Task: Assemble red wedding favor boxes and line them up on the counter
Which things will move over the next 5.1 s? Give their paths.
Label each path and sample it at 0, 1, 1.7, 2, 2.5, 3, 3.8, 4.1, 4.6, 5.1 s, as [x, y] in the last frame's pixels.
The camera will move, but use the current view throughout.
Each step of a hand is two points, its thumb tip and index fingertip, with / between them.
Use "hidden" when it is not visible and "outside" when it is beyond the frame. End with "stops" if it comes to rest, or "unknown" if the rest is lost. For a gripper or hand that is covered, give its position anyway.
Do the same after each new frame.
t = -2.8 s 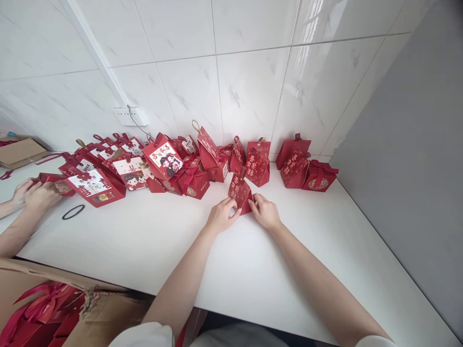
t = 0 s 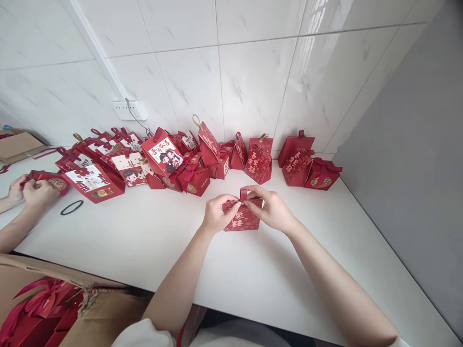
red favor box with gold floral print: [242, 215] [242, 217] [241, 216] [241, 217] [243, 208] [241, 212] [241, 213] [239, 210] [237, 190] [238, 191]
left hand: [239, 204]/[239, 203] [239, 203]/[238, 203] [238, 204]/[237, 202] [238, 205]/[237, 198] [238, 202]/[236, 200] [237, 199]/[234, 205] [237, 201]/[231, 205] [234, 197]/[230, 194] [227, 191]/[223, 191] [229, 194]/[232, 194]
right hand: [249, 203]/[242, 193] [250, 202]/[247, 203] [250, 204]/[248, 206] [249, 203]/[250, 207] [249, 201]/[247, 202] [248, 200]/[249, 204] [246, 198]/[250, 203] [247, 196]/[249, 196] [250, 199]/[253, 202] [253, 198]/[254, 201]

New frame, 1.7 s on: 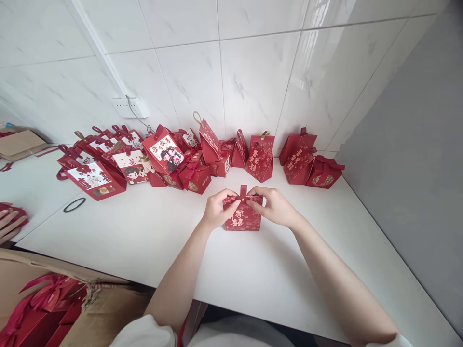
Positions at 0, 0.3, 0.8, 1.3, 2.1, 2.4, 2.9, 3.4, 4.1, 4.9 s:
red favor box with gold floral print: [242, 214] [243, 214] [244, 206] [242, 210] [242, 211] [240, 208] [238, 188] [239, 188] [228, 196] [216, 226]
left hand: [239, 202]/[238, 200] [239, 202]/[238, 196] [239, 199]/[237, 198] [238, 197]/[235, 203] [238, 199]/[233, 203] [235, 195]/[231, 192] [227, 189]/[224, 189] [230, 191]/[233, 192] [212, 182]/[227, 184] [211, 212]/[209, 208]
right hand: [251, 202]/[249, 203] [250, 201]/[251, 205] [251, 198]/[248, 200] [249, 197]/[250, 202] [248, 195]/[251, 201] [248, 194]/[250, 193] [251, 196]/[254, 200] [254, 196]/[255, 199] [253, 196]/[254, 189] [231, 229]/[227, 217]

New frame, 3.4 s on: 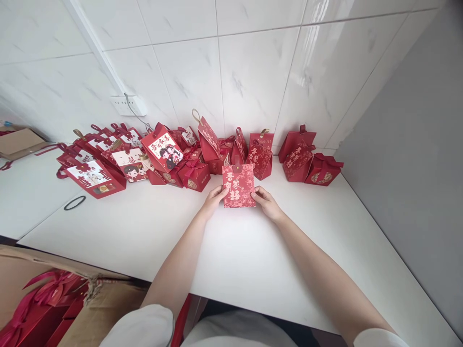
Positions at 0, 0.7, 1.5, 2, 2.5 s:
red favor box with gold floral print: [238, 186] [227, 193] [214, 223] [184, 234] [175, 245]
left hand: [229, 189]/[231, 189] [210, 180]/[226, 182] [209, 209]/[208, 205] [159, 189]/[159, 191] [172, 220]/[160, 209]
right hand: [253, 193]/[253, 196] [252, 194]/[252, 186] [229, 226]/[226, 215] [235, 220]/[231, 212] [234, 221]/[231, 213]

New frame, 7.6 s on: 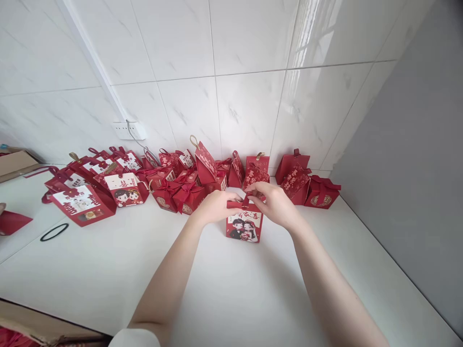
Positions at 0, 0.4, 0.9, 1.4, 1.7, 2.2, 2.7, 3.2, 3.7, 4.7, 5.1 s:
red favor box with cartoon wedding couple: [244, 224] [244, 220] [245, 223] [245, 223] [244, 222] [245, 222] [245, 223] [245, 205] [246, 205] [246, 202] [241, 200]
left hand: [241, 209]/[242, 206] [242, 205]/[240, 207] [242, 207]/[240, 211] [243, 211]/[242, 210] [244, 209]/[238, 212] [245, 209]/[233, 215] [245, 217]/[234, 215] [236, 208]/[233, 200] [238, 214]/[238, 206] [233, 205]/[232, 201] [228, 199]/[234, 199]
right hand: [253, 196]/[247, 194] [251, 206]/[249, 197] [252, 208]/[252, 213] [253, 208]/[252, 212] [252, 204]/[249, 207] [248, 204]/[252, 208] [247, 207]/[253, 212] [248, 209]/[248, 200] [260, 199]/[250, 199] [260, 199]/[257, 199] [251, 208]/[247, 202]

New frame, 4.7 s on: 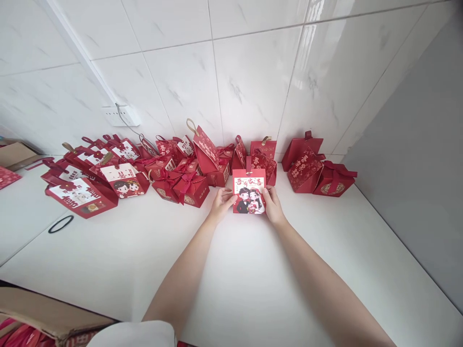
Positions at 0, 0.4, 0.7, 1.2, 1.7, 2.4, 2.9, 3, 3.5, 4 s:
red favor box with cartoon wedding couple: [249, 192] [244, 191] [244, 189] [242, 192] [242, 196] [240, 194] [243, 190] [242, 189] [244, 188] [242, 182]
left hand: [236, 197]/[235, 191] [230, 190]/[236, 189] [232, 193]/[235, 194] [231, 206]/[227, 202] [230, 208]/[229, 204] [239, 205]/[236, 196] [241, 206]/[236, 209] [240, 205]/[236, 208] [236, 206]/[236, 207] [237, 198]/[234, 197]
right hand: [265, 189]/[260, 188] [255, 199]/[250, 193] [257, 195]/[252, 197] [254, 203]/[258, 200] [255, 208]/[256, 203] [258, 202]/[261, 206] [251, 204]/[255, 206] [251, 203]/[255, 205] [251, 204]/[252, 206] [260, 192]/[260, 184]

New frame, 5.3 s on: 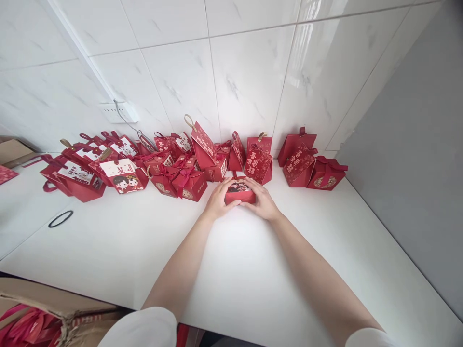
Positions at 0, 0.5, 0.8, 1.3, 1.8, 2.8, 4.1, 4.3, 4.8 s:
left hand: [237, 199]/[233, 180] [237, 198]/[235, 183] [238, 197]/[234, 184] [235, 193]/[236, 185] [238, 194]/[236, 184] [231, 187]/[232, 195] [232, 197]/[231, 191] [231, 197]/[230, 196] [230, 192]/[231, 189]
right hand: [243, 201]/[246, 180] [246, 196]/[244, 182] [246, 194]/[244, 184] [246, 193]/[243, 188] [245, 193]/[243, 187] [254, 185]/[256, 196] [257, 194]/[256, 194] [257, 194]/[257, 194] [259, 190]/[256, 189]

